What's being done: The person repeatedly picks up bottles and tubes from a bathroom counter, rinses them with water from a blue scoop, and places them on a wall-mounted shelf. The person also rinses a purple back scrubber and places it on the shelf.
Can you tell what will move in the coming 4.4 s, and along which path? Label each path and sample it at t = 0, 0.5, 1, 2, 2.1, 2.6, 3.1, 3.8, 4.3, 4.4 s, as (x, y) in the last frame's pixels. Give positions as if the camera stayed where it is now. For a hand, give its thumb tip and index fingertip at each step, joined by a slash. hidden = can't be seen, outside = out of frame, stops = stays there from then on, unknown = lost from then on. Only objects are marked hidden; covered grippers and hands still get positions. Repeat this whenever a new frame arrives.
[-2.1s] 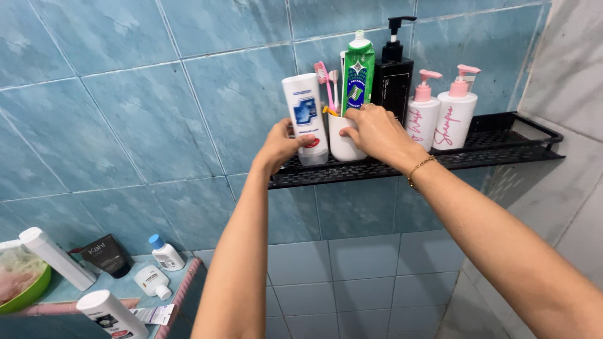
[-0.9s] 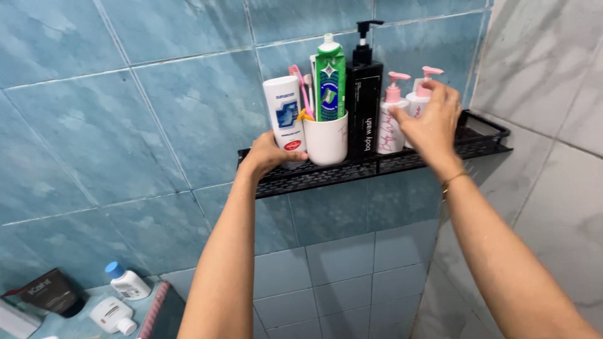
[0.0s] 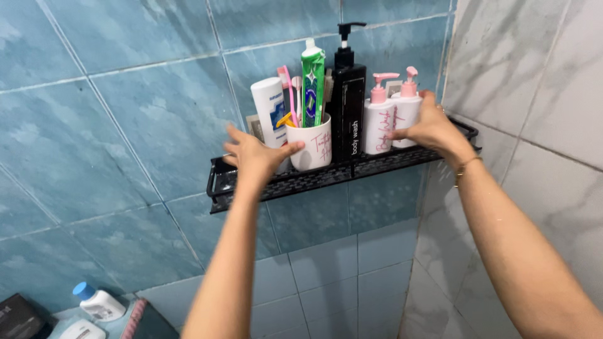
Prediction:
white bottle with blue label: (270, 115) (270, 115) (270, 115) (270, 115) (270, 115) (270, 115) (270, 115) (302, 124) (309, 120) (309, 120)
white cup with toothbrushes and toothpaste: (310, 144) (310, 144) (310, 144) (311, 144) (310, 146) (329, 141) (354, 134) (359, 145) stops
black body wash pump bottle: (349, 108) (349, 108) (349, 108) (346, 108) (349, 105) (379, 98) (389, 97) (389, 97) (389, 97) hidden
white body wash bottle with pink pump: (379, 126) (383, 117) (408, 118) (415, 119) (415, 119) (415, 119) (415, 119) (415, 119) (415, 119) hidden
white shampoo bottle with pink pump: (406, 119) (413, 116) (434, 117) (444, 116) (444, 116) (444, 116) (444, 116) (444, 116) (444, 116) hidden
left hand: (300, 144)/(245, 123) (404, 121)/(366, 108) (420, 123)/(382, 110) (318, 153)/(280, 137) (318, 154)/(279, 138) (339, 150)/(306, 140) (368, 142)/(324, 139) (311, 147)/(293, 141) (292, 164)/(268, 145) (246, 213)/(227, 200)
right hand: (386, 135)/(421, 92) (398, 119)/(414, 83) (425, 112)/(437, 83) (336, 142)/(365, 108) (339, 140)/(369, 114) (365, 131)/(399, 112) (368, 141)/(395, 127) (369, 133)/(384, 126) (301, 151)/(308, 145) (241, 196)/(245, 191)

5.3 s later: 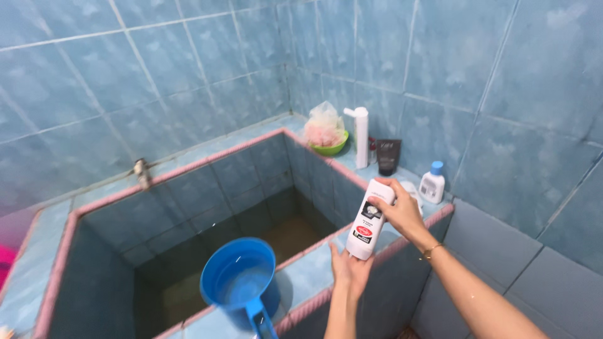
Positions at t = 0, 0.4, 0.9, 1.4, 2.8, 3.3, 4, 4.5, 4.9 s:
white bottle with black label: (369, 219) (346, 305) outside outside (194, 336) (311, 248) hidden outside outside
blue water scoop: (240, 278) (240, 278) (242, 272) (225, 261) (242, 258) (238, 264) stops
left hand: (330, 240)/(355, 233) (347, 322)/(355, 312) outside outside outside/(220, 338) (326, 289)/(311, 262) outside outside outside
right hand: (372, 200)/(378, 184) (327, 273)/(319, 248) (240, 303)/(250, 297) (251, 330)/(249, 312) (250, 285)/(260, 286) (324, 263)/(314, 243) outside outside outside

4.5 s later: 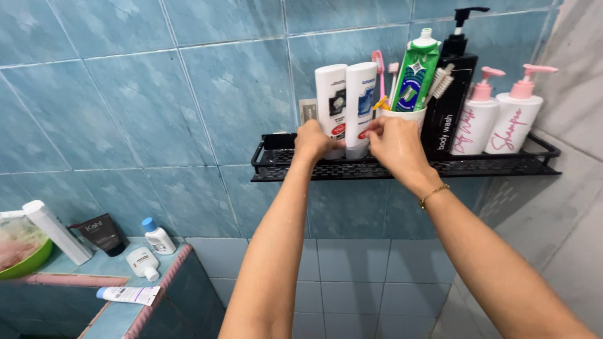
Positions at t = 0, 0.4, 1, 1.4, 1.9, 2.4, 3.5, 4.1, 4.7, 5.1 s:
small white bottle with white cap: (143, 263) (143, 263) (143, 263) (138, 265) (122, 287) outside outside outside outside outside
left hand: (345, 146)/(327, 133) (347, 147)/(335, 128) (152, 304)/(149, 305) (121, 303)/(119, 292) (132, 294)/(117, 283) outside outside outside outside outside
right hand: (371, 132)/(372, 128) (363, 137)/(364, 131) (171, 264)/(171, 264) (148, 277)/(156, 262) (131, 271)/(133, 266) outside outside outside outside outside

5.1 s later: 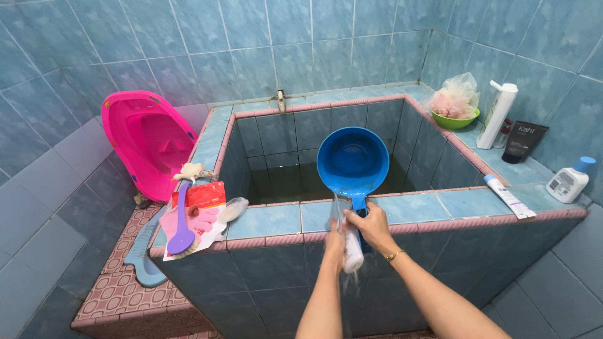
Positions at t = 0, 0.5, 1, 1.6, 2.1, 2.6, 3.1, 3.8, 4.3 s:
blue water scoop: (352, 163) (372, 180) (392, 181) stops
small white bottle with white cap: (351, 248) (352, 247) (400, 220) outside outside outside outside hidden hidden
white tube with blue cap: (509, 197) (509, 197) (509, 197) (509, 197) (509, 197) (509, 197) (509, 197) (508, 201) (447, 232)
left hand: (336, 213)/(352, 225) (342, 219)/(345, 226) (382, 183)/(399, 201) outside outside outside outside (484, 265)/(480, 259) (451, 241)/(448, 244)
right hand: (347, 212)/(349, 209) (365, 204)/(369, 208) (416, 195)/(423, 165) outside unknown

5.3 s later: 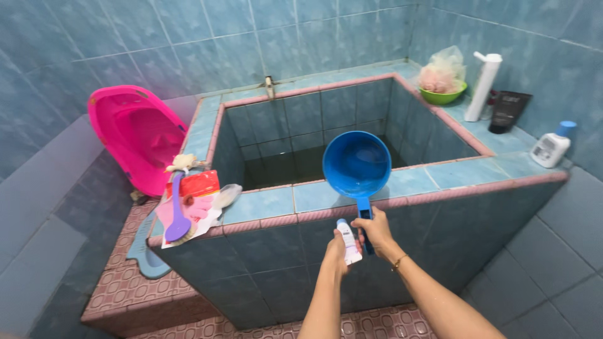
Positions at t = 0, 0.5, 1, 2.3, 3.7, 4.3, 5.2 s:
blue water scoop: (357, 166) (377, 178) (389, 165) (366, 170) hidden hidden hidden
white tube with blue cap: (349, 242) (364, 246) (368, 257) (323, 157) outside outside outside
left hand: (341, 226)/(357, 232) (359, 220)/(374, 229) (369, 220)/(377, 227) (316, 177)/(305, 176) outside outside (545, 158)/(532, 146)
right hand: (354, 222)/(361, 218) (372, 233)/(376, 228) (376, 220)/(381, 215) (380, 166)/(378, 185) unknown

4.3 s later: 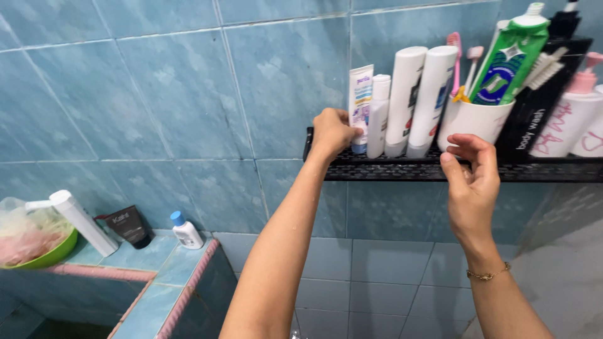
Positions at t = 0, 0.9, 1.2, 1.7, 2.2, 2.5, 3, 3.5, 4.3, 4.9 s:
white tube with blue cap: (360, 107) (373, 141) hidden hidden hidden hidden hidden hidden hidden hidden
Cetaphil bottle with blue cap: (187, 233) (180, 229) (186, 240) (182, 274) outside outside outside outside outside outside
left hand: (360, 131)/(353, 119) (187, 235)/(171, 233) (200, 240)/(166, 236) (173, 274)/(172, 263) outside outside outside outside outside unknown
right hand: (446, 155)/(457, 138) (279, 277)/(273, 269) (216, 246)/(213, 227) (159, 265)/(150, 240) outside outside outside outside outside outside

